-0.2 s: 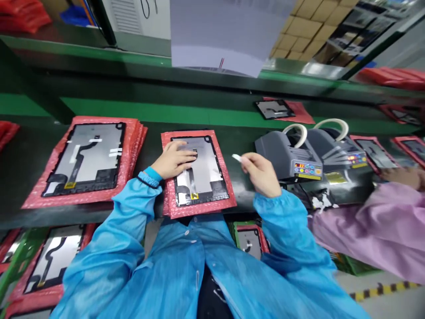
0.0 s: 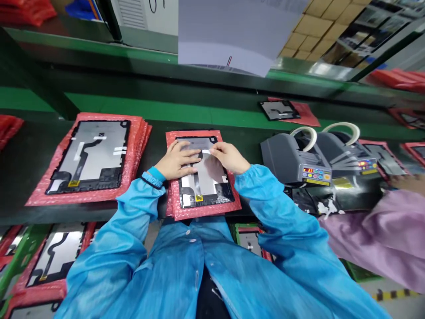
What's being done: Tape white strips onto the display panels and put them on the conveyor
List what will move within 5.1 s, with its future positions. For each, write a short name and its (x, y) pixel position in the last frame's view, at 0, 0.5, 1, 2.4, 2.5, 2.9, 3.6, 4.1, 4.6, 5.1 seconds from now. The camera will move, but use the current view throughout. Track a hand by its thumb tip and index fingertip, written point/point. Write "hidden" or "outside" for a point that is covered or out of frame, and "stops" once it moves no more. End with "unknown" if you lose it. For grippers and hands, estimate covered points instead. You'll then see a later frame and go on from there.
left hand: (196, 171)/(201, 160) (197, 172)/(201, 160) (197, 172)/(200, 160) (206, 159)/(203, 148) (208, 159)/(205, 149) (203, 160)/(202, 150) (204, 162)/(205, 154) (203, 163)/(205, 155) (207, 166)/(209, 156) (205, 168)/(209, 158)
right hand: (209, 150)/(210, 155) (202, 151)/(203, 155) (200, 153)/(209, 152) (320, 189)/(319, 170) (320, 189)/(319, 170) (313, 187)/(305, 186) (337, 195)/(328, 195) (321, 191)/(325, 191) (297, 199)/(300, 204) (307, 181)/(303, 189)

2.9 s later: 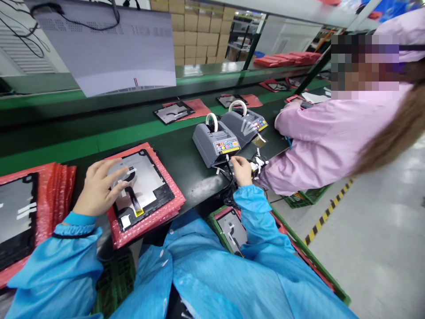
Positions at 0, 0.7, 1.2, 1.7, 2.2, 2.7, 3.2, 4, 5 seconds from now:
white tape strip: hidden hidden hidden hidden hidden hidden (228, 161) (154, 169) (159, 175)
white tape strip: hidden hidden hidden hidden hidden (226, 161) (206, 155) (168, 144) (159, 156)
left hand: (125, 179)/(128, 170) (129, 180)/(133, 172) (129, 181)/(134, 172) (132, 182)/(136, 172) (131, 185)/(135, 174) (89, 176)/(92, 168) (113, 175)/(114, 171) (155, 168)/(148, 177) (154, 175)/(153, 183)
right hand: (233, 158)/(231, 159) (242, 157)/(242, 159) (239, 158)/(243, 156) (236, 171)/(239, 174) (226, 155)/(228, 163) (223, 163)/(226, 166) (229, 159)/(241, 160) (161, 165)/(172, 151) (161, 173)/(163, 160)

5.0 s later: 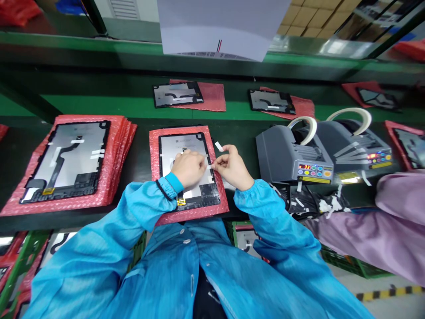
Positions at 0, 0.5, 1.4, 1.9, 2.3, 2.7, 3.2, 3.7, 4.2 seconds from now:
display panel with flex cable: (189, 171) (189, 171) (189, 171) (189, 171) (189, 171) (189, 171) (185, 170) (80, 150) (69, 162)
display panel with flex cable: (177, 94) (177, 94) (177, 94) (177, 94) (177, 94) (177, 94) (177, 94) (177, 94) (96, 79)
red bubble wrap sleeve: (189, 174) (189, 174) (189, 174) (189, 174) (189, 174) (189, 174) (186, 173) (84, 149) (73, 165)
white tape strip: hidden hidden hidden hidden hidden hidden (178, 152) (63, 120) (60, 133)
white tape strip: (218, 146) (218, 150) (207, 160) (207, 162) (206, 162) (205, 162) (204, 158) hidden hidden
left hand: (204, 165)/(200, 172) (199, 165)/(197, 166) (203, 158)/(200, 163) (202, 160)/(199, 165) (201, 161)/(197, 165) (195, 162)/(194, 161) (155, 165)/(156, 172) (31, 151)/(38, 155) (22, 164)/(28, 169)
right hand: (212, 166)/(220, 152) (211, 163)/(221, 155) (211, 157)/(213, 160) (211, 160)/(213, 164) (210, 161)/(213, 163) (215, 170)/(205, 166) (206, 152)/(210, 154) (115, 133)/(123, 128) (136, 92)/(137, 95)

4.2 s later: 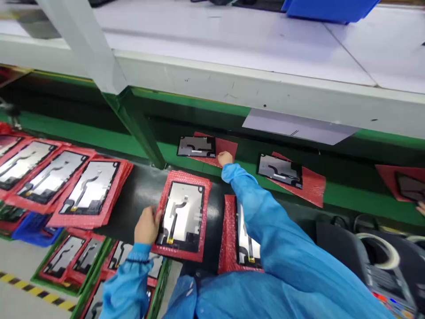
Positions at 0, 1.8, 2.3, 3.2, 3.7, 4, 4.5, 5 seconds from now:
display panel with flex cable: (197, 146) (257, 159) (260, 162) (267, 170) (264, 244) (252, 235) (266, 249) (266, 249)
white tape strip: hidden hidden hidden hidden hidden outside outside (269, 233)
right hand: (220, 157)/(218, 157) (276, 165)/(277, 165) unknown

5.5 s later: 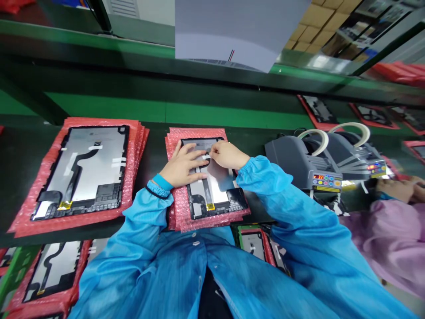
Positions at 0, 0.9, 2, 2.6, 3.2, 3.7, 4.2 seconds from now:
white tape strip: hidden hidden (296, 188) (243, 169) (235, 170) (232, 171) (231, 172)
white tape strip: hidden (317, 194) (330, 178) (258, 149) (244, 151) (241, 155) (235, 164)
left hand: (207, 177)/(209, 164) (211, 165)/(208, 154) (261, 182)/(251, 174) (235, 169)/(228, 173) (229, 168)/(222, 172) (226, 170)/(221, 173) (230, 160)/(225, 165)
right hand: (210, 153)/(210, 158) (322, 197)/(306, 201) (296, 190)/(317, 185) (245, 168)/(257, 156) (234, 168)/(245, 157) (233, 172)/(241, 159) (240, 162)/(237, 167)

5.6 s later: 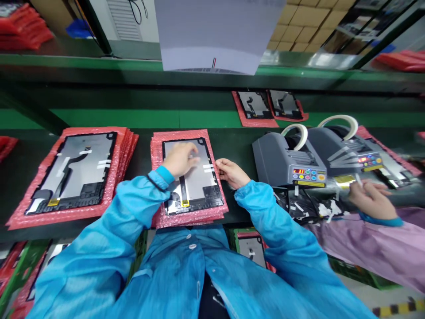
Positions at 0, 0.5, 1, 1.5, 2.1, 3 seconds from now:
display panel with flex cable: (192, 175) (191, 173) (90, 165) (76, 174) stops
white tape strip: hidden (186, 154) (78, 144) (67, 158) (76, 159) hidden
white tape strip: (209, 171) (209, 167) (111, 158) (105, 164) (98, 171) hidden
white tape strip: (208, 167) (209, 162) (111, 153) (105, 159) (99, 166) hidden
left hand: (192, 159)/(190, 156) (158, 167)/(158, 171) (25, 158)/(29, 160) unknown
right hand: (213, 162)/(216, 166) (207, 155)/(213, 156) (109, 143)/(109, 141) (66, 176)/(87, 183) (220, 164)/(216, 170) (193, 160)/(192, 152)

